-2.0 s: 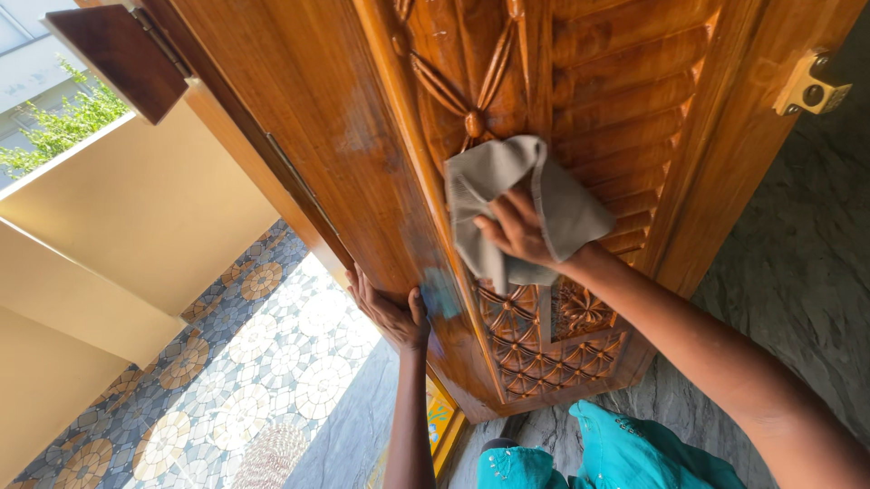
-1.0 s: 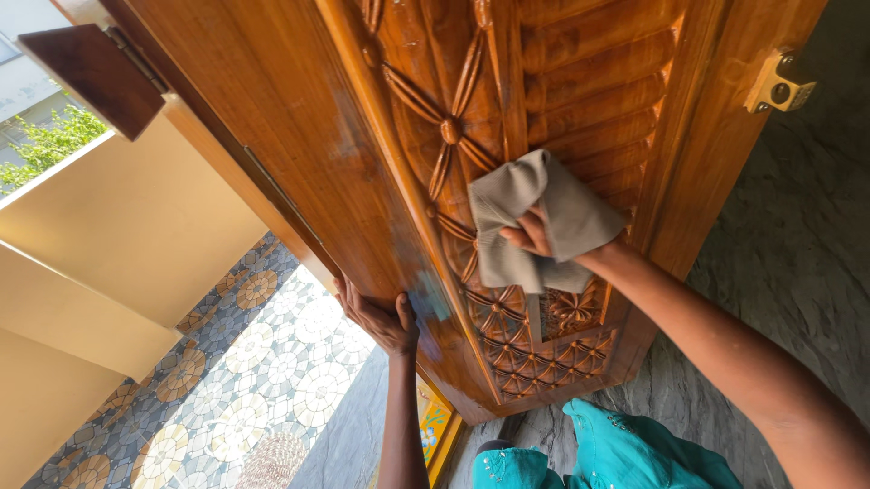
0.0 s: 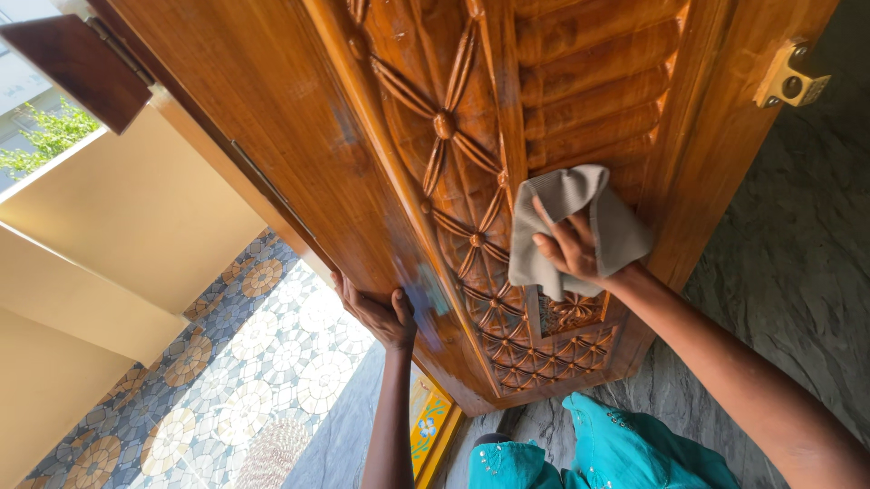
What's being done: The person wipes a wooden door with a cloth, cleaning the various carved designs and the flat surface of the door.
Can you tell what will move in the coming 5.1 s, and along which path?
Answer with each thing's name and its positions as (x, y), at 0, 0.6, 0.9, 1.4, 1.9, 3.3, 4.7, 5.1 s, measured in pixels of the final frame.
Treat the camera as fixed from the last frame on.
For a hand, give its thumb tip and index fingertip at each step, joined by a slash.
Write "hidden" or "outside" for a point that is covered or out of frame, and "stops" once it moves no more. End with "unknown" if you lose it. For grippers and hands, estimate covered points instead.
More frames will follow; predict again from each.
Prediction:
grey cleaning cloth: (576, 228) (425, 284) (433, 295) (546, 259) (672, 220) (442, 311) (573, 277) (457, 340)
right hand: (536, 239)/(537, 203) (405, 303)/(381, 280) (410, 293)/(375, 287) (519, 269)/(518, 239) (647, 232)/(684, 183) (428, 320)/(401, 300) (553, 302)/(549, 278) (468, 337)/(444, 330)

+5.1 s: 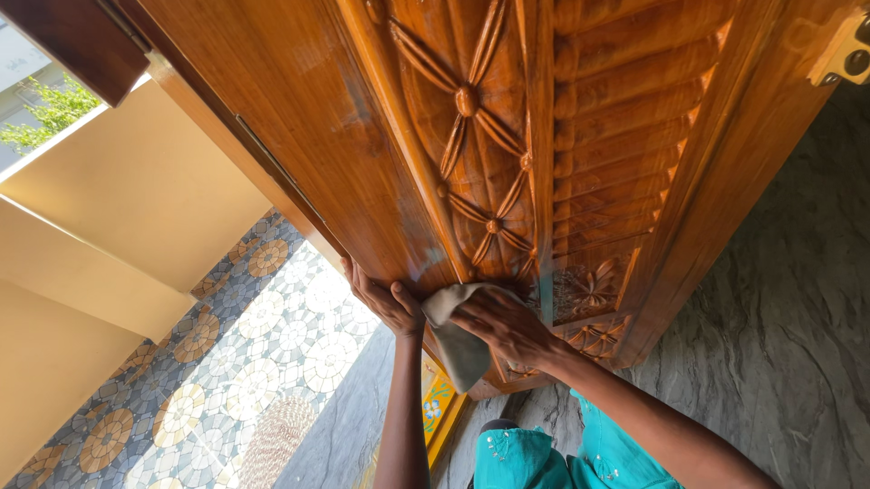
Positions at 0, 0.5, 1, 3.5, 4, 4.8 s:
grey cleaning cloth: (465, 329) (493, 322) (643, 275) (649, 4) (711, 26) (602, 82)
left hand: (395, 283)/(358, 258) (397, 282)/(360, 259) (394, 281)/(358, 258) (446, 291)/(432, 275) stops
right hand: (476, 325)/(453, 319) (504, 315)/(488, 303) (637, 273)/(656, 245) outside (613, 22)/outside (545, 123)/(540, 36)

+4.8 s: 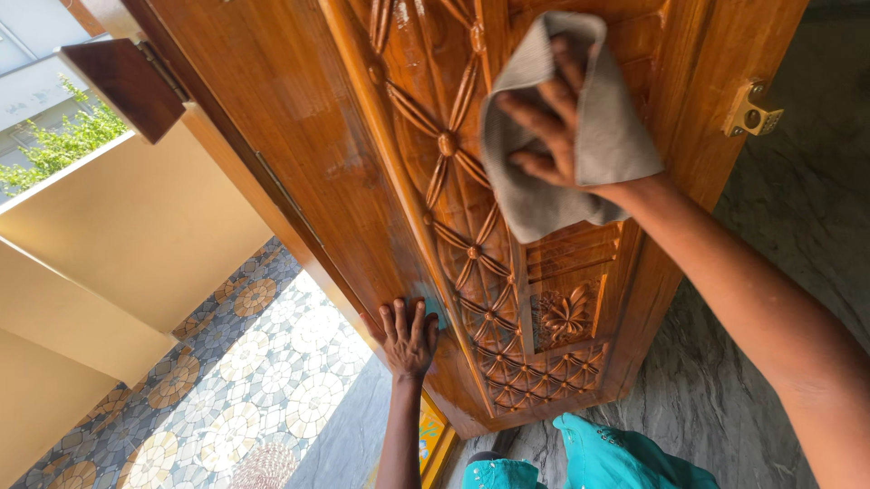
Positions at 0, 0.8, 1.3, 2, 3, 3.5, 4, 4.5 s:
grey cleaning cloth: (564, 129) (627, 139) (513, 203) (570, 151) (503, 138) (511, 152) (450, 159) (530, 234)
left hand: (436, 318)/(422, 301) (433, 318)/(420, 300) (570, 288)/(535, 238) (628, 161)/(641, 103) (575, 128)/(567, 74) (547, 178)/(570, 117) (497, 148)/(462, 122) (570, 243)/(572, 209)
right hand: (520, 162)/(513, 93) (567, 147)/(577, 90) (485, 200)/(466, 161) (669, 129)/(677, 68) (669, 126)/(679, 69) (671, 130)/(679, 74) (670, 126)/(683, 70) (674, 125)/(688, 67)

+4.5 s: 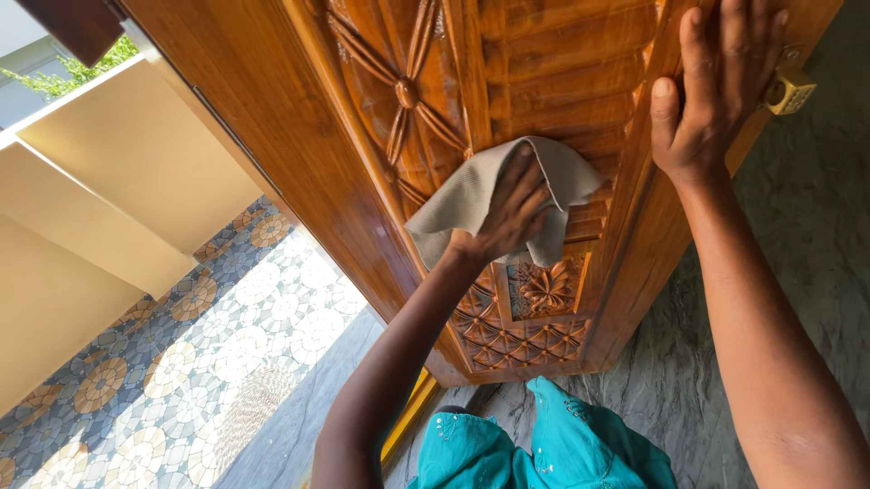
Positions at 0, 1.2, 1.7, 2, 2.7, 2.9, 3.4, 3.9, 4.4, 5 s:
grey cleaning cloth: (503, 201) (420, 269) (433, 242) (421, 208) (433, 253) (430, 237) (415, 144) (399, 115) (380, 78) (414, 126)
left hand: (545, 215)/(550, 177) (452, 263)/(425, 237) (475, 249)/(463, 221) (469, 214)/(454, 184) (469, 262)/(466, 243) (469, 245)/(464, 218) (460, 139)/(436, 92) unknown
right hand: (665, 87)/(692, 12) (635, 150)/(691, 86) (632, 154)/(687, 88) (634, 153)/(690, 88) (632, 155)/(686, 90) (630, 156)/(685, 90) (635, 155)/(691, 87) stops

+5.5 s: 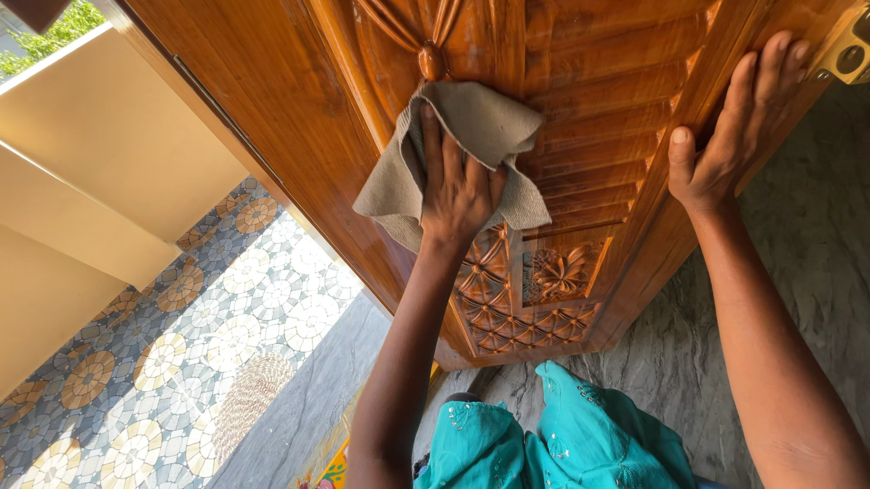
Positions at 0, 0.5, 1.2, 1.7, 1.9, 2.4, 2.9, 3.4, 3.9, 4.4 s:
grey cleaning cloth: (454, 160) (466, 222) (470, 296) (470, 278) (473, 258) (461, 159) (394, 23) (400, 38) (407, 46) (410, 58)
left hand: (499, 161)/(475, 122) (502, 220)/(497, 198) (492, 302)/(495, 282) (491, 279)/(495, 261) (501, 262)/(498, 242) (507, 155)/(487, 114) outside outside outside unknown

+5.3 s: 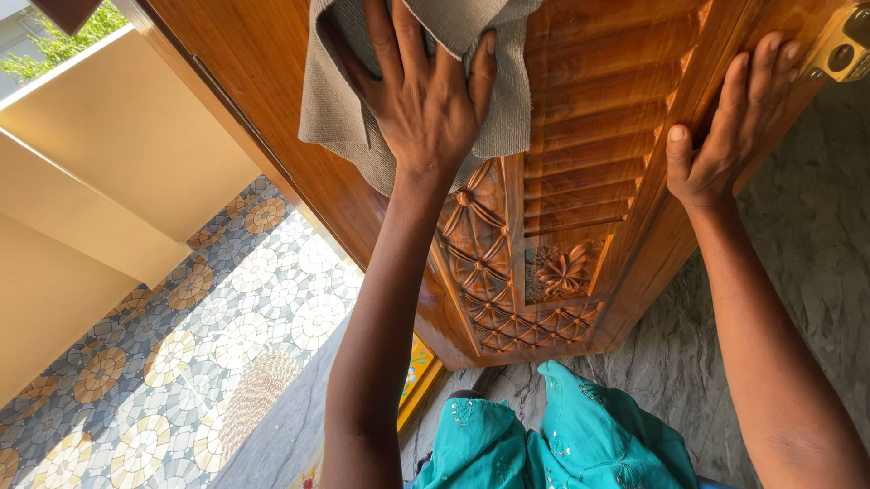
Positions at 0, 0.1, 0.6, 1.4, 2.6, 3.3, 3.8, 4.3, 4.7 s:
grey cleaning cloth: (416, 82) (418, 84) (434, 103) (453, 141) (472, 197) (472, 234) (499, 229) (569, 209) (598, 179)
left hand: (487, 30)/outside (485, 43)/(446, 18) (498, 84)/(456, 32) (512, 141)/(486, 104) (521, 208)/(504, 175) (517, 240)/(508, 218) (513, 247)/(517, 217) (440, 199)/(422, 162) (518, 430)/(532, 402)
right hand: (677, 130)/(744, 59) (677, 130)/(744, 58) (679, 129)/(748, 59) (682, 130)/(751, 59) (681, 130)/(750, 59) (685, 131)/(754, 57) (527, 281)/(522, 267) (530, 205)/(545, 162) (564, 174)/(578, 160)

